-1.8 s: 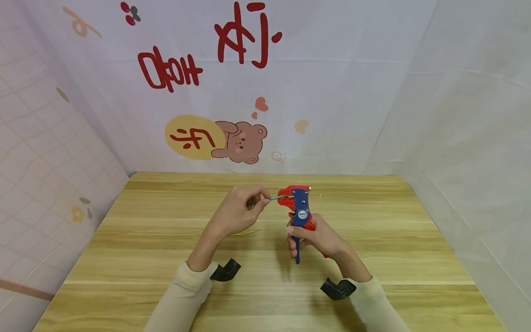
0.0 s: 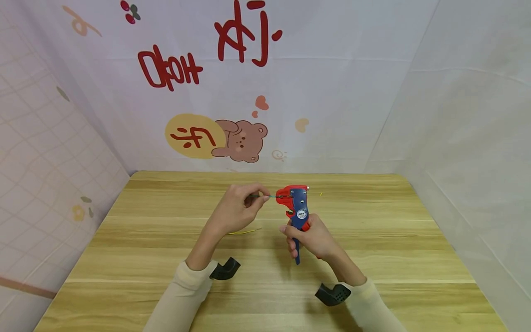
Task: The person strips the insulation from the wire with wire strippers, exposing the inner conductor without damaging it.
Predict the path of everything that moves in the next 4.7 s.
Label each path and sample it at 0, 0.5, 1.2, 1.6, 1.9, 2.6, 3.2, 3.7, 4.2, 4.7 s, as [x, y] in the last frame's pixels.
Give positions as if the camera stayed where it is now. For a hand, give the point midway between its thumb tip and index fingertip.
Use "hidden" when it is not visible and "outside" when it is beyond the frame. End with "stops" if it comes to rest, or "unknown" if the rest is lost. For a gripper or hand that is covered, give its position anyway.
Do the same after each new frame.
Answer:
short green wire: [271, 196] [271, 196] [272, 196] [268, 198] [269, 199] [268, 198] [264, 200] [263, 202] [263, 201] [252, 200]
left hand: [268, 200] [269, 200] [269, 201] [265, 202] [266, 203] [265, 203] [261, 205] [259, 207] [259, 207] [245, 203]
right hand: [285, 236] [284, 236] [286, 232] [281, 235] [283, 234] [283, 234] [282, 236] [283, 237] [285, 236] [293, 228]

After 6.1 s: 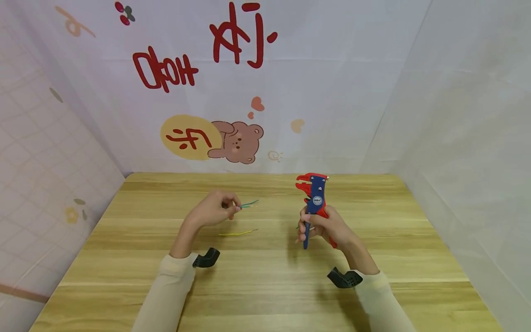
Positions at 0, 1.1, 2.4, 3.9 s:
red and blue wire stripper: [317, 199] [327, 196] [332, 193] [325, 198]
short green wire: [241, 208] [238, 215] [242, 222] [242, 222]
right hand: [304, 220] [313, 213] [319, 208] [311, 214]

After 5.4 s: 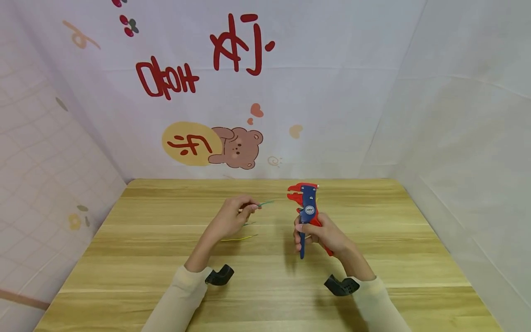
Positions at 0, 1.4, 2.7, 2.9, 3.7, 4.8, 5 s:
red and blue wire stripper: [309, 209] [302, 213] [299, 217] [298, 218] [297, 217] stops
right hand: [297, 229] [291, 236] [287, 241] [286, 242] [284, 242] [278, 242] [278, 244]

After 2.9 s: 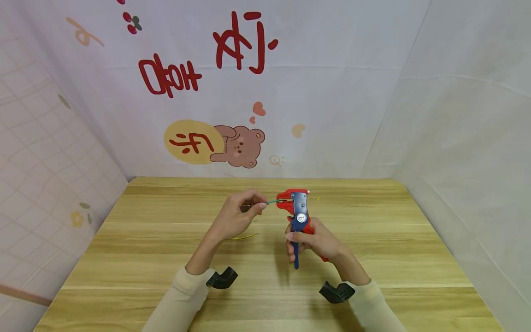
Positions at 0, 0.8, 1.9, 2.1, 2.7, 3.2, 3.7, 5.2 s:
short green wire: [268, 203] [268, 203] [267, 202] [267, 204] [267, 201] [265, 201] [262, 203] [256, 204]
left hand: [266, 207] [267, 207] [264, 204] [264, 205] [264, 205] [262, 205] [257, 206] [251, 207]

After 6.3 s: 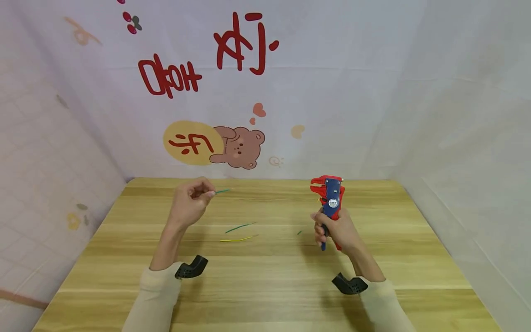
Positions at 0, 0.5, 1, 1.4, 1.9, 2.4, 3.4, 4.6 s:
red and blue wire stripper: [332, 202] [328, 204] [329, 208] [335, 211] [339, 217] [341, 223] [347, 228] [348, 226]
short green wire: hidden [234, 196] [233, 197] [232, 204] [233, 209] [231, 212] [237, 215] [241, 216]
right hand: [311, 221] [310, 221] [313, 223] [318, 225] [325, 233] [331, 238] [346, 242] [348, 242]

